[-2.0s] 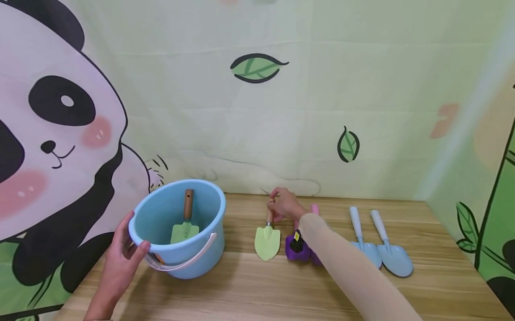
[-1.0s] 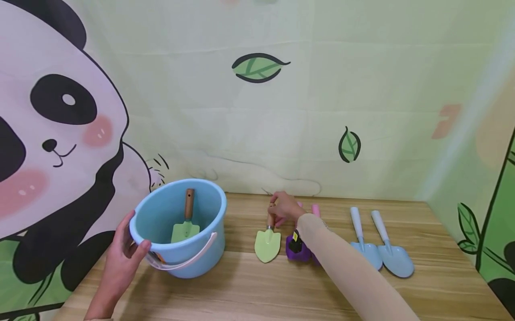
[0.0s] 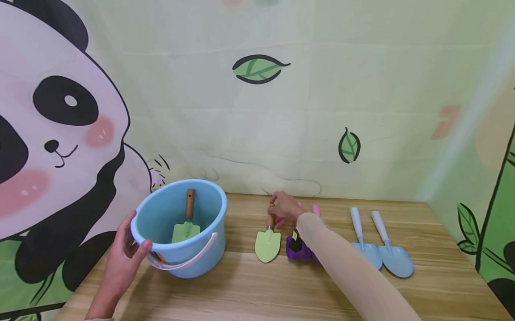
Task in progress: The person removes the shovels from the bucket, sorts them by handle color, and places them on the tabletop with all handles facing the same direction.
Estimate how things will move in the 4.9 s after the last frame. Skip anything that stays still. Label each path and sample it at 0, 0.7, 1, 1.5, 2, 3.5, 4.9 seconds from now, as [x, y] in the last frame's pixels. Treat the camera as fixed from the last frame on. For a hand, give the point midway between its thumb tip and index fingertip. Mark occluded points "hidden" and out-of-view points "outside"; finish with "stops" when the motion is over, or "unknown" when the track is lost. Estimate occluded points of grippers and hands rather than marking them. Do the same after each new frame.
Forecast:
green shovel with wooden handle: [269, 234] [266, 233] [266, 234] [244, 241] stops
right hand: [266, 204] [263, 204] [263, 203] [266, 193] [257, 176] [216, 161] [184, 180]

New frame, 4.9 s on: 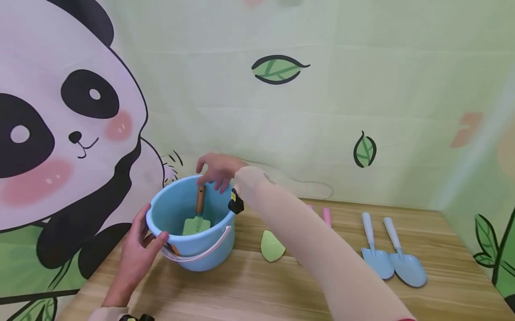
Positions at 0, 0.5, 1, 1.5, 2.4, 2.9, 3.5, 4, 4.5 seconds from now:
green shovel with wooden handle: [198, 218] [198, 218] [198, 218] [193, 218] [190, 218] [189, 208] [191, 189] [200, 171] [216, 154]
right hand: [198, 177] [195, 183] [195, 188] [190, 192] [185, 192] [189, 183] [194, 165] [207, 145] [222, 129]

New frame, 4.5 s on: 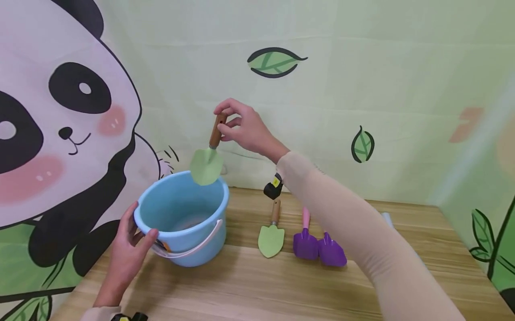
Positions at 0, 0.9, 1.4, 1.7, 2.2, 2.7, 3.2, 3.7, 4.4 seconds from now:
green shovel with wooden handle: [211, 151] [242, 141] [247, 149] [249, 158] [250, 174] [251, 189] [248, 203] [246, 214] [246, 219]
right hand: [217, 124] [248, 115] [252, 124] [254, 134] [254, 149] [254, 162] [250, 175] [247, 184] [248, 190]

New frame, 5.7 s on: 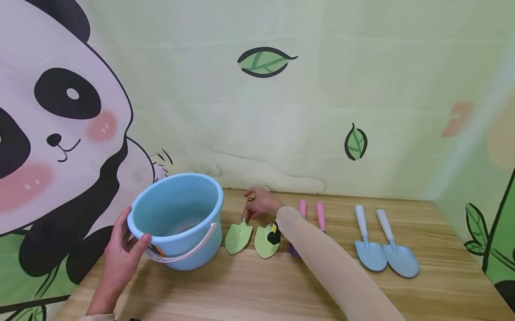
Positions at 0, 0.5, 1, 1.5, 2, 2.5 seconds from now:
left hand: [147, 214] [147, 213] [145, 209] [142, 205] [148, 198] [187, 187]
right hand: [244, 199] [244, 197] [247, 185] [257, 172] [277, 172] [312, 175]

